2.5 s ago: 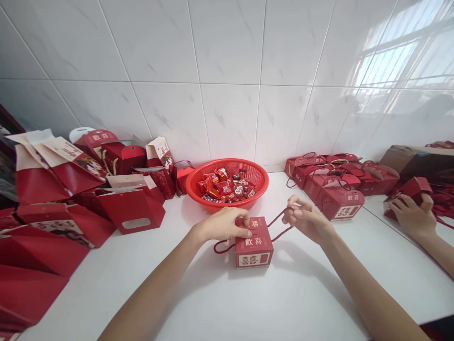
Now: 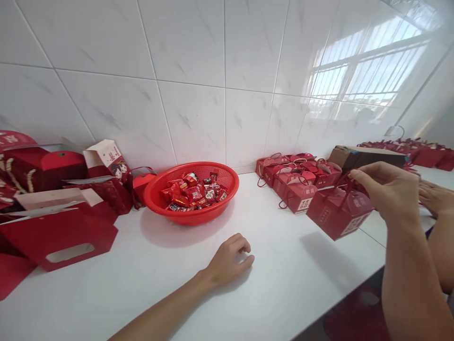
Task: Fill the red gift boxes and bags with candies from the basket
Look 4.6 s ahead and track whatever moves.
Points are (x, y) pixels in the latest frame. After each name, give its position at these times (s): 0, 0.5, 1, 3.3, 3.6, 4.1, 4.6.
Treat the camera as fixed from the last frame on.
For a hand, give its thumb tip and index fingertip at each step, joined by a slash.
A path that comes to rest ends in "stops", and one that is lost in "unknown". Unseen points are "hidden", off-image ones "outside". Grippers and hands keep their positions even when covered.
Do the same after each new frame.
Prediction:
red gift box with cord handles: (339, 210) (327, 198) (319, 190) stops
red gift box with cord handles: hidden hidden hidden (171, 263) (210, 253) (220, 253) (221, 260)
left hand: (249, 257)/(247, 257) (247, 259)/(247, 265) (251, 263)/(252, 266) (167, 232)/(158, 243) (199, 222)/(206, 226) (199, 227)/(212, 235) (211, 231)/(197, 245)

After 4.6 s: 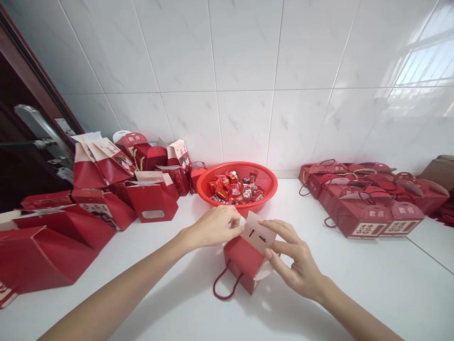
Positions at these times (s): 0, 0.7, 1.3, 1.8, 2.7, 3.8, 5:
red gift box with cord handles: (249, 256) (244, 250) (245, 244) (249, 238) (254, 236) stops
left hand: (244, 226)/(230, 235) (223, 237)/(237, 221) (228, 245)/(241, 214) (228, 234)/(239, 219) (238, 206)/(237, 196) (232, 191)/(236, 191) (241, 179)/(245, 175)
right hand: (269, 249)/(261, 256) (251, 266)/(256, 235) (256, 255)/(260, 230) (264, 247)/(265, 221) (288, 223)/(284, 210) (251, 181)/(248, 182) (245, 181)/(247, 181)

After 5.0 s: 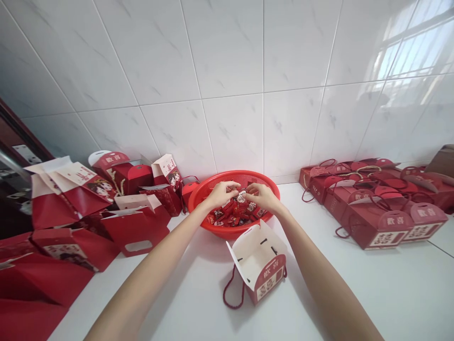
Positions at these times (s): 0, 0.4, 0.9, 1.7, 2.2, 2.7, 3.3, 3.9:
handful of red wrapped candies: hidden hidden hidden hidden hidden (235, 200) (235, 199) (249, 232)
bunch of dark red wrapped candies: (245, 197) (247, 195) (251, 194) (248, 192) (248, 193) (250, 192) (250, 188) (267, 189)
left hand: (238, 192)/(242, 187) (243, 191)/(245, 190) (236, 190)/(239, 189) (235, 202)/(231, 208) (232, 227)/(237, 221) (237, 204)/(237, 206) (238, 204)/(237, 207) (253, 235)/(255, 231)
right hand: (243, 194)/(245, 193) (244, 197)/(246, 195) (252, 192)/(255, 191) (248, 188)/(254, 192) (248, 190)/(255, 193) (250, 188)/(256, 191) (250, 184)/(256, 187) (268, 176)/(273, 183)

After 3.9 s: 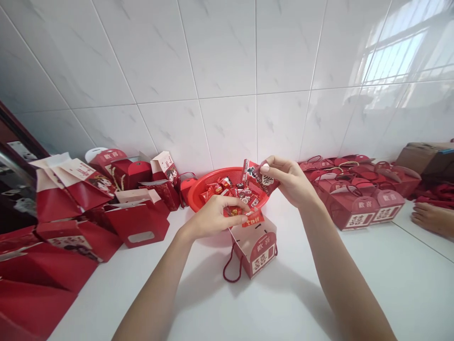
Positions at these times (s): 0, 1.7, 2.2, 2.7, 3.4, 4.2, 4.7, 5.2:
handful of red wrapped candies: (245, 215) hidden hidden hidden (245, 249) hidden hidden hidden
bunch of dark red wrapped candies: (260, 177) (249, 217) hidden hidden (256, 248) hidden hidden hidden
right hand: (260, 166)/(264, 172) (249, 214)/(253, 218) (251, 213)/(250, 218) (259, 220)/(256, 223) (268, 263)/(258, 250) (257, 258)/(258, 253) (256, 242)/(259, 229) (254, 243)/(270, 238)

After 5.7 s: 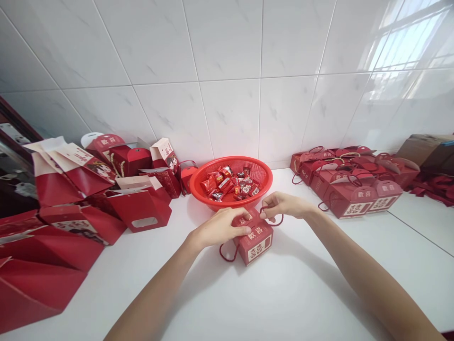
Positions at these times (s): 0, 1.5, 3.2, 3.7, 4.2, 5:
red gift box with cord handles: (253, 238) (283, 212) hidden hidden (405, 211) (405, 211)
red gift bag with oval window: (32, 293) (32, 293) (32, 293) hidden hidden (237, 231)
left hand: (253, 229)/(251, 224) (264, 230)/(271, 205) (184, 210)/(192, 205) unknown
right hand: (259, 219)/(272, 216) (297, 182)/(297, 191) (260, 253)/(252, 256) (250, 279)/(245, 287) (250, 274)/(242, 280) (251, 246)/(250, 224)

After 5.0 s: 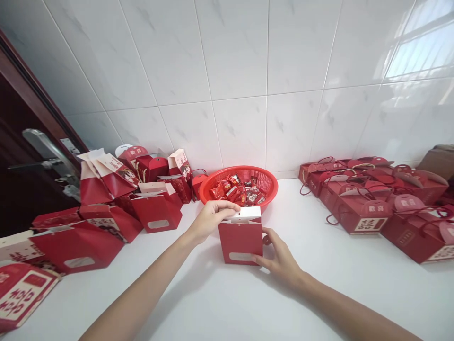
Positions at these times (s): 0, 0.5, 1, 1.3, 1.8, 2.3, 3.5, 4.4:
left hand: (238, 210)/(241, 214) (242, 188)/(244, 192) (254, 206)/(264, 194) (255, 204)/(258, 197) (243, 188)/(247, 186) (252, 208)/(258, 206) (241, 213)/(248, 210) (248, 183)/(255, 181)
right hand: (254, 254)/(254, 232) (248, 261)/(250, 233) (248, 260)/(252, 230) (249, 259)/(252, 231) (249, 258)/(252, 232) (248, 259)/(251, 232) (249, 258)/(250, 233) (251, 183)/(253, 176)

